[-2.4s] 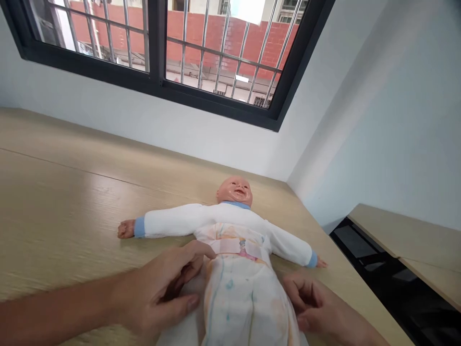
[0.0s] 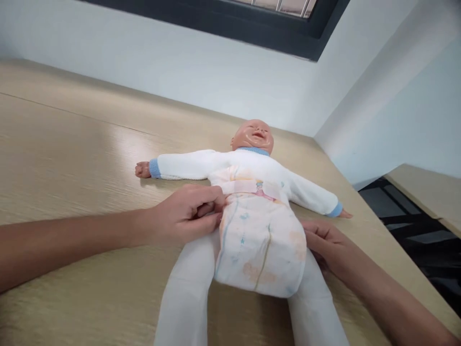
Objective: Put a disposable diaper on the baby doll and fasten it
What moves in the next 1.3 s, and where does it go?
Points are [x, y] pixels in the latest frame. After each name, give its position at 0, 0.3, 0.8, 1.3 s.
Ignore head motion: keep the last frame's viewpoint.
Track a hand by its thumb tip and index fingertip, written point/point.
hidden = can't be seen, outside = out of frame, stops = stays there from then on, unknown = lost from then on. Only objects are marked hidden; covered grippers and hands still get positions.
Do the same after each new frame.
disposable diaper: [259, 235] [258, 239] [256, 226] [262, 204]
left hand: [219, 215]/[215, 217] [221, 207]/[196, 211] [212, 229]/[200, 237] [225, 228]/[225, 204]
right hand: [290, 228]/[305, 255] [312, 279]/[324, 280] [284, 264]/[276, 252] unknown

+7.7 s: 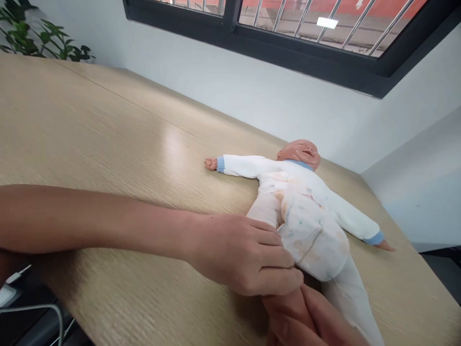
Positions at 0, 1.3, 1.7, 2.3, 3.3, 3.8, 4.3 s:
left hand: [282, 286]/[294, 280] [277, 299]/[277, 286] [262, 279]/[267, 291] [258, 255]/[265, 268] [234, 182]/[236, 177] [281, 193]/[304, 196] [269, 171]/[284, 174]

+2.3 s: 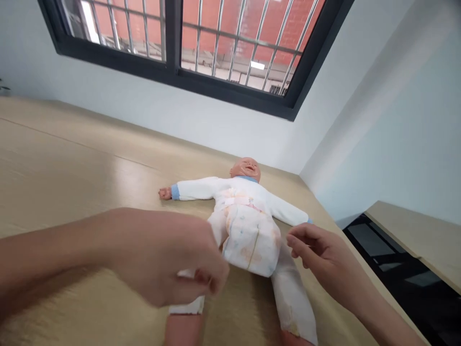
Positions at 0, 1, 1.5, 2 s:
left hand: [203, 278]/[209, 288] [191, 208]/[192, 203] [231, 210]/[249, 208] [220, 192]/[234, 191]
right hand: [288, 236]/[289, 247] [276, 209]/[278, 212] [266, 209]/[259, 212] [304, 224]/[309, 231]

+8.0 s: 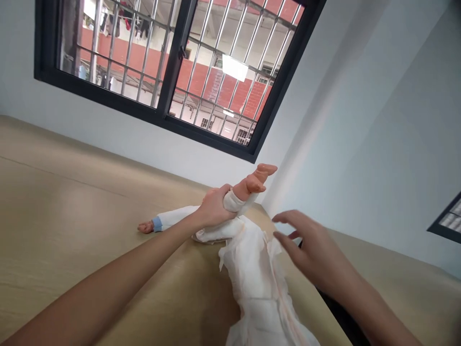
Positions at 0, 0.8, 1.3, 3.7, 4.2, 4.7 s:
baby doll in white outfit: [220, 219] [219, 209] [216, 208] [211, 222] [214, 227] [213, 230]
disposable diaper: [259, 286] [225, 277] [220, 277] [193, 276] [206, 275] [206, 275]
left hand: [239, 211]/[237, 196] [233, 197]/[233, 178] [232, 194]/[232, 176] [224, 257]/[230, 241] [167, 264]/[183, 276] unknown
right hand: [275, 236]/[268, 226] [197, 270]/[210, 245] [230, 236]/[232, 240] [242, 239]/[220, 243] [241, 257]/[237, 265] [235, 265]/[235, 249]

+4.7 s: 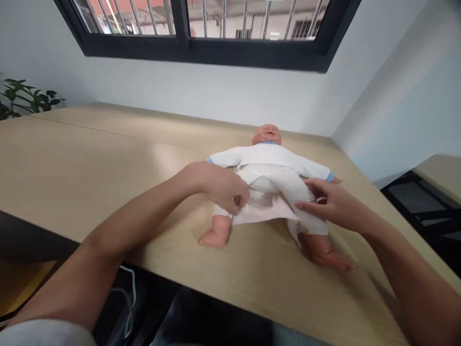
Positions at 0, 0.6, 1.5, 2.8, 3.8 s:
disposable diaper: [264, 208] [260, 212] [265, 224] [270, 221] [267, 218]
right hand: [297, 202]/[295, 187] [302, 225]/[290, 233] [299, 239]/[292, 236] [305, 206]/[304, 209] [297, 205]/[305, 198]

